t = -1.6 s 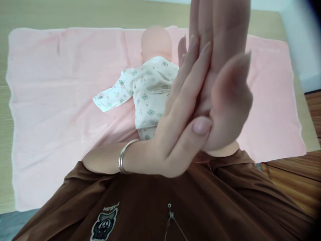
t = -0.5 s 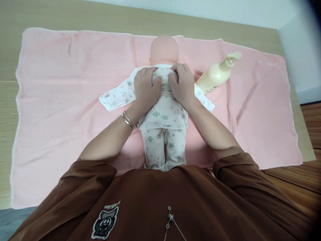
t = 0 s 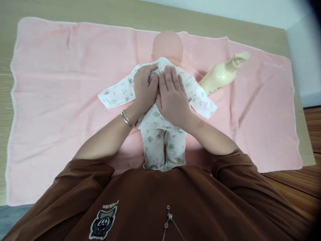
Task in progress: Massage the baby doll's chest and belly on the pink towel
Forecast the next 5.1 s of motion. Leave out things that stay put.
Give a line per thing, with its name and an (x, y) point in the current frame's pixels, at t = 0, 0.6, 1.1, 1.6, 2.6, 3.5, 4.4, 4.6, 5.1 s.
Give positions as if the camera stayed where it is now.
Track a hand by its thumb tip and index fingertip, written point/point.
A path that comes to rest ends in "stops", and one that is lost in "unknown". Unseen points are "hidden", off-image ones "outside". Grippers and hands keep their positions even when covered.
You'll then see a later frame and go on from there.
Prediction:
left hand: (156, 74)/(158, 70) (154, 77)/(160, 71) (153, 79)/(160, 69) (153, 78)/(159, 69) (160, 77)/(162, 74) (162, 81)/(161, 70) (161, 87)/(167, 82) (158, 77)/(164, 77) (158, 78)/(160, 69)
right hand: (158, 93)/(159, 73) (158, 95)/(160, 76) (161, 92)/(169, 72) (166, 87)/(174, 67) (164, 89)/(169, 71) (170, 83)/(172, 66) (174, 76)/(175, 67) (167, 91)/(171, 73) (171, 77)/(174, 74)

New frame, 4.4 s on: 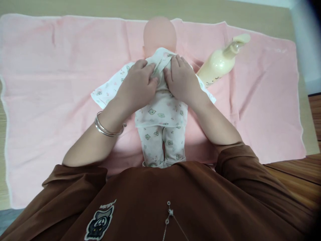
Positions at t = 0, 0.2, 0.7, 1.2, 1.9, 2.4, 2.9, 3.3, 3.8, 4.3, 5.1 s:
left hand: (154, 81)/(160, 75) (151, 70)/(157, 70) (151, 72)/(152, 61) (159, 81)/(159, 66) (161, 74)/(157, 63) (155, 72)/(156, 61) (156, 67)/(155, 66) (161, 76)/(154, 60) (153, 70)/(155, 70) (153, 70)/(151, 63) (153, 72)/(152, 62)
right hand: (167, 68)/(169, 58) (161, 85)/(165, 64) (164, 69)/(168, 66) (162, 69)/(169, 67) (161, 73)/(165, 54) (160, 78)/(165, 60) (159, 83)/(166, 64) (163, 71)/(169, 60) (163, 84)/(167, 64) (162, 71)/(169, 67) (163, 68)/(170, 67)

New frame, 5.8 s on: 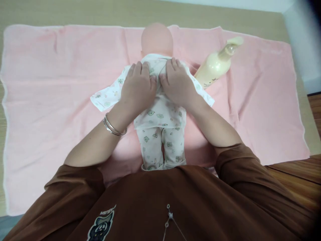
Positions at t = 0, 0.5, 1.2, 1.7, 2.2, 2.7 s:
left hand: (156, 78)/(151, 65) (147, 70)/(153, 69) (148, 72)/(150, 63) (149, 72)/(150, 65) (147, 70)/(150, 66) (150, 69)/(150, 66)
right hand: (163, 73)/(167, 62) (157, 87)/(156, 69) (158, 83)/(166, 66) (160, 77)/(161, 58) (159, 81)/(155, 58) (158, 85)/(155, 65)

